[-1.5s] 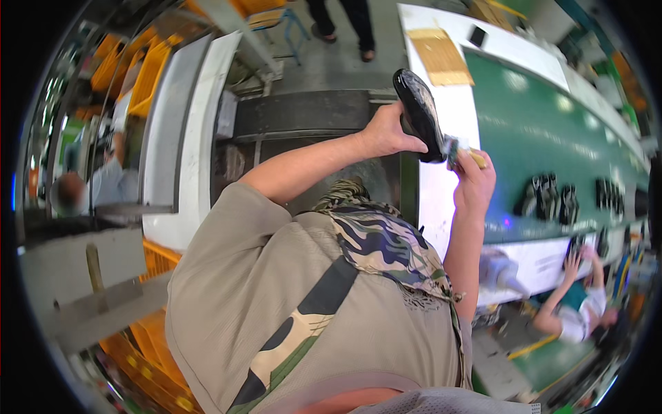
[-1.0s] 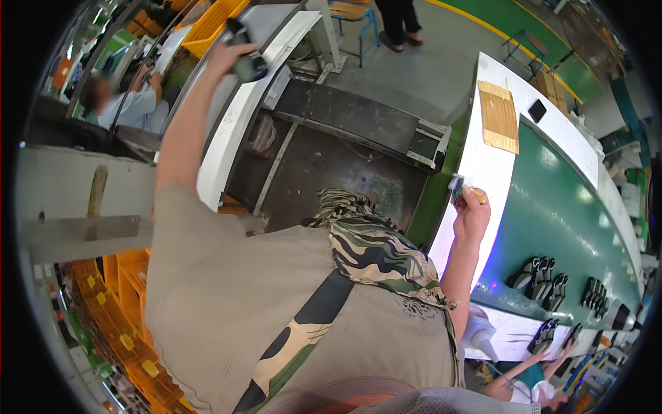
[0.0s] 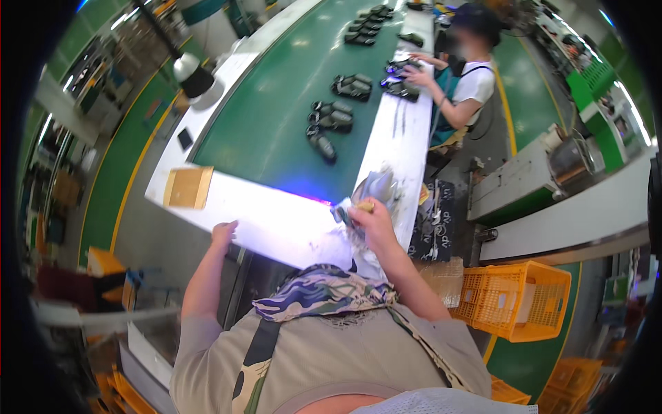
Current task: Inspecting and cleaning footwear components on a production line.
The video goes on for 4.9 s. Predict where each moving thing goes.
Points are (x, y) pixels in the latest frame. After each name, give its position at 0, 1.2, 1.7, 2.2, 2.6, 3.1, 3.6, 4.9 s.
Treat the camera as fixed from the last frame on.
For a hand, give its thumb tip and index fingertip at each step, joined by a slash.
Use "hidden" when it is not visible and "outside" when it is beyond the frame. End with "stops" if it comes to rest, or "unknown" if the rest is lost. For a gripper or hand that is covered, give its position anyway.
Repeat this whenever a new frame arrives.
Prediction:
small cleaning brush with wooden handle: (350, 211) (385, 206) (294, 147) (272, 171) (270, 162) (254, 197) (227, 231) (193, 256)
glossy black shoe on green last: (322, 144) (300, 153) (257, 194) (254, 202) (266, 212) (251, 233) (209, 248) (140, 385)
left hand: (237, 222)/(235, 226) (285, 151)/(304, 148) (259, 186)/(251, 167) (255, 198)/(248, 178) (264, 242)/(266, 214) (254, 246)/(257, 228) (204, 252)/(209, 239) (140, 382)/(143, 385)
right hand: (351, 210)/(358, 209) (386, 203)/(393, 201) (294, 147)/(301, 142) (273, 173)/(278, 165) (269, 167)/(275, 158) (256, 202)/(261, 192) (231, 236)/(234, 223) (192, 256)/(194, 251)

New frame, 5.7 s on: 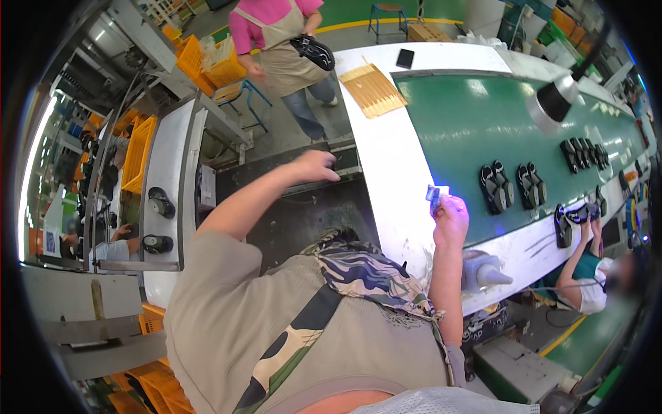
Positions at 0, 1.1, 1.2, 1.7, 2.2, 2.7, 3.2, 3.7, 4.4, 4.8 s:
left hand: (335, 179)/(332, 159) (369, 215)/(371, 201) (368, 212)/(370, 199) (369, 206)/(371, 194) (368, 203)/(369, 193) (366, 206)/(367, 194) stops

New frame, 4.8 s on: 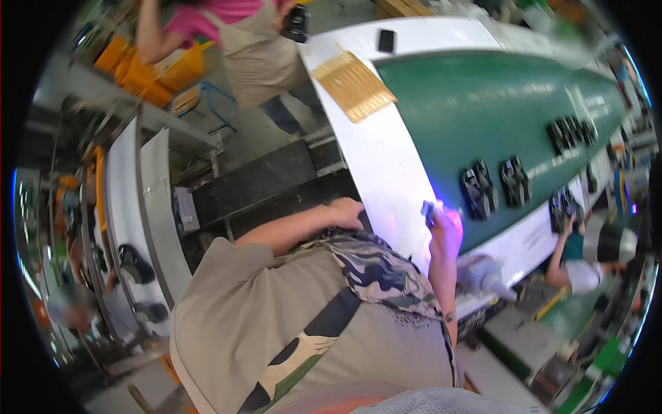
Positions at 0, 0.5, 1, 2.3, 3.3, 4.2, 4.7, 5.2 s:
small cleaning brush with wooden handle: (433, 211) (450, 235) (474, 272) (487, 215) (458, 186) (442, 160) (427, 145) (420, 135)
glossy black shoe on green last: (474, 193) (474, 193) (474, 193) (440, 199) (424, 196) (396, 183) (383, 173) (371, 168)
left hand: (361, 227)/(360, 210) (377, 229)/(380, 210) (460, 216)/(449, 211) (445, 202)/(456, 181) (417, 183)/(439, 171) (375, 202)/(389, 177) (361, 195)/(377, 166) (355, 189)/(371, 164)
right hand: (436, 210)/(442, 211) (453, 233)/(456, 236) (473, 273)/(477, 275) (489, 216)/(492, 220) (461, 191)/(469, 192) (440, 163)/(452, 164) (425, 149)/(436, 148) (417, 139)/(430, 139)

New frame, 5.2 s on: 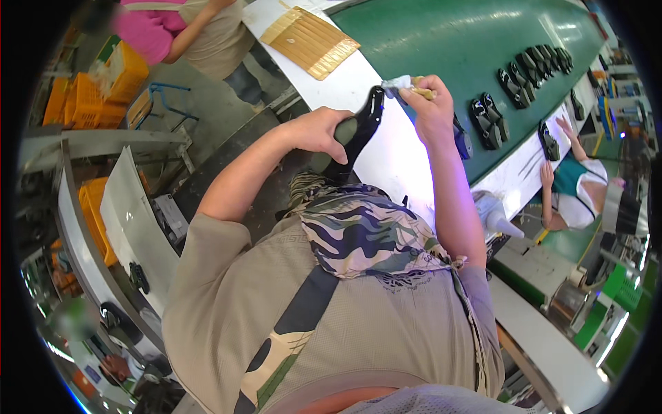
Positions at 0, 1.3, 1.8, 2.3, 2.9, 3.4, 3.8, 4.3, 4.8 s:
small cleaning brush with wooden handle: (405, 87) (450, 168) (469, 197) (469, 189) (430, 182) (392, 162) (385, 163) (440, 204) (481, 255)
glossy black shoe on green last: (356, 132) (411, 161) (420, 177) (417, 172) (336, 189) (39, 243) (73, 319) hidden hidden
left hand: (342, 160)/(353, 128) (418, 145)/(424, 154) (424, 158)/(431, 171) (414, 154)/(433, 159) (329, 203)/(328, 161) unknown
right hand: (403, 92)/(417, 90) (451, 172)/(461, 170) (466, 201)/(478, 198) (464, 195)/(475, 196) (433, 184)/(444, 180) (393, 163)/(402, 158) (389, 165)/(397, 159) (441, 204)/(445, 202) (478, 251)/(481, 256)

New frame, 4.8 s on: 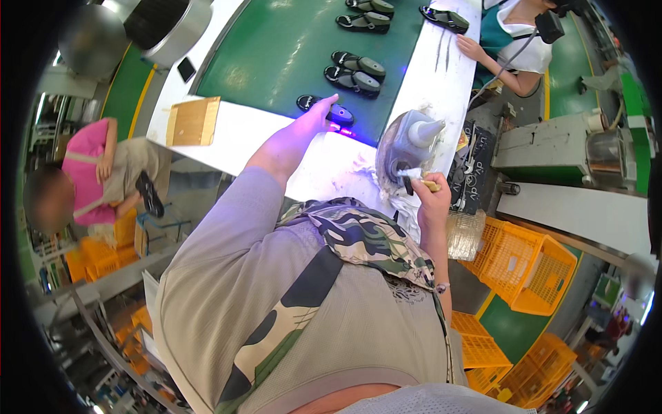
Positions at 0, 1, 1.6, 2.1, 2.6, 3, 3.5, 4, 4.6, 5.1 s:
small cleaning brush with wooden handle: (416, 178) (336, 85) (282, 99) (297, 90) (303, 82) (294, 99) (286, 127) (300, 144) (317, 172) (288, 162)
glossy black shoe on green last: (326, 110) (275, 138) (254, 141) (274, 125) (277, 147) (266, 153) (263, 154) (276, 167) (286, 189) (240, 200)
left hand: (322, 97)/(325, 107) (281, 128)/(275, 109) (255, 129)/(251, 113) (267, 137)/(267, 113) (274, 173)/(280, 142) (270, 161)/(280, 142) (258, 141)/(274, 137) (268, 150)/(286, 144) (272, 174)/(289, 171) (223, 196)/(248, 179)
right hand: (408, 177)/(418, 178) (334, 89)/(344, 83) (284, 102)/(289, 92) (298, 94)/(304, 85) (302, 89)/(312, 80) (295, 103)/(305, 96) (289, 134)/(299, 123) (301, 151)/(312, 139) (319, 177)/(329, 165) (291, 167)/(300, 156)

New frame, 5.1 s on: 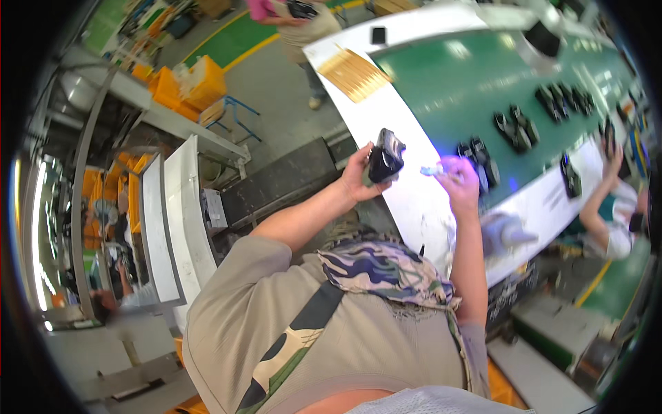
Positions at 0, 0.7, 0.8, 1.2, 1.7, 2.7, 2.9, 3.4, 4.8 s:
small cleaning brush with wooden handle: (439, 171) (382, 149) (364, 142) (367, 150) (403, 169) (439, 165) (451, 155) (489, 207) (510, 229)
glossy black shoe on green last: (385, 157) (81, 130) (57, 134) (54, 166) hidden hidden hidden hidden hidden
black sandal with thick sole: (301, 9) (301, 9) (301, 9) (301, 9) (301, 9) (285, 42) (297, 33) (466, 128) (477, 142)
left hand: (369, 142)/(396, 152) (85, 84)/(87, 78) (50, 123)/(56, 117) (60, 146)/(58, 145) (215, 102)/(208, 89) (290, 47)/(280, 52) (300, 36)/(288, 40) (463, 109)/(464, 109) (477, 138)/(483, 134)
right hand: (437, 176)/(450, 175) (381, 152)/(388, 146) (364, 147)/(372, 141) (366, 154)/(376, 149) (400, 174)/(411, 168) (441, 165)/(449, 169) (450, 157)/(460, 164) (485, 208)/(490, 215) (507, 231)/(510, 238)

